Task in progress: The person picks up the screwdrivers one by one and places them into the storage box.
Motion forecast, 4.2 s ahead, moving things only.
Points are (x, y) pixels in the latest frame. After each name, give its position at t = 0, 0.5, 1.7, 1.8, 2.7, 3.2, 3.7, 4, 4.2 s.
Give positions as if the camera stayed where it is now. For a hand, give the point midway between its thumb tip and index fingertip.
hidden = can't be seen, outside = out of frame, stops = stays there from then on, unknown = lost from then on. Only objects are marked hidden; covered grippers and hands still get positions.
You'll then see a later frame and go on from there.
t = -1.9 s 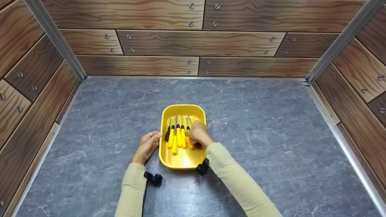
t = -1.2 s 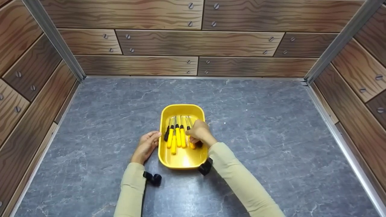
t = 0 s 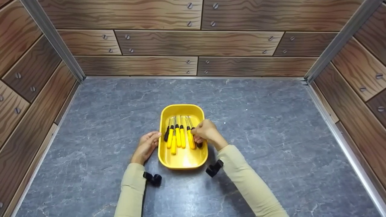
right hand: (197, 136) (202, 134) (210, 131) (211, 132) (213, 133) (213, 136) stops

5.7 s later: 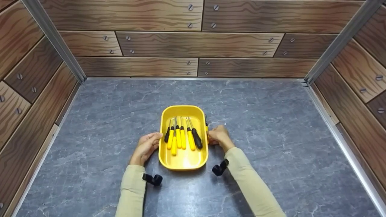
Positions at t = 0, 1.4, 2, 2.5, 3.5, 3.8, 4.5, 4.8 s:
yellow-handled screwdriver with black collar: (207, 127) (210, 128) (210, 126) (209, 125) (203, 125) (202, 125) (197, 127) (194, 127)
right hand: (214, 137) (216, 136) (217, 133) (216, 132) (210, 133) (209, 133) (203, 135) (200, 136)

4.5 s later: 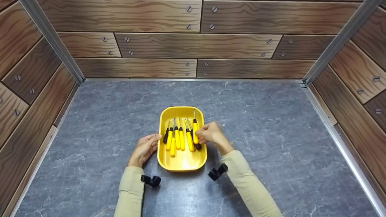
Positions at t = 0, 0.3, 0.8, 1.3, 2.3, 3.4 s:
yellow-handled screwdriver with black collar: (195, 128) (193, 128) (191, 128) (189, 128) (186, 132) (185, 134)
right hand: (201, 136) (199, 137) (197, 137) (196, 137) (194, 141) (194, 140)

